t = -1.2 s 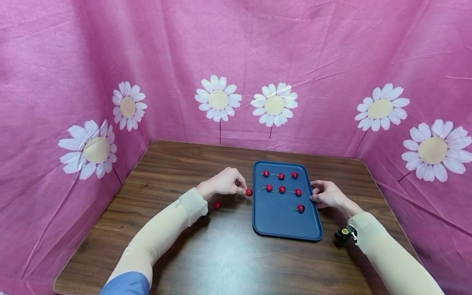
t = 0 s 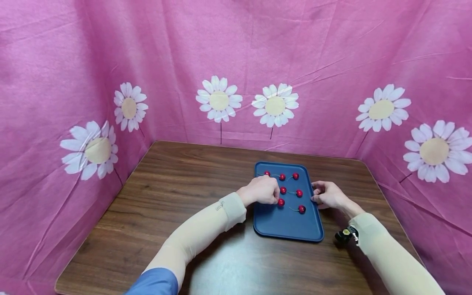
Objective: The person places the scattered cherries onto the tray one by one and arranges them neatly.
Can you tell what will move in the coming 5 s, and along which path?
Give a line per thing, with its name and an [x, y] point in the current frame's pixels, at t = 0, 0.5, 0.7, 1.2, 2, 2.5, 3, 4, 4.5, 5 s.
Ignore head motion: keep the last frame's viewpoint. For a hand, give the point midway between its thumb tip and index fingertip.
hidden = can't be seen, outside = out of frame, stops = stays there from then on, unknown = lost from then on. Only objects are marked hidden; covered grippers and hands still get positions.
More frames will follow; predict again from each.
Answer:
red cherry with stem: [218, 205] [218, 205] [218, 205] [218, 205] [218, 205] [218, 205] [218, 205] [219, 205] [221, 203] [237, 197]
left hand: [282, 204] [285, 208] [286, 208] [286, 210] [273, 203] [247, 190] [224, 193] [217, 210] [219, 207] [235, 201]

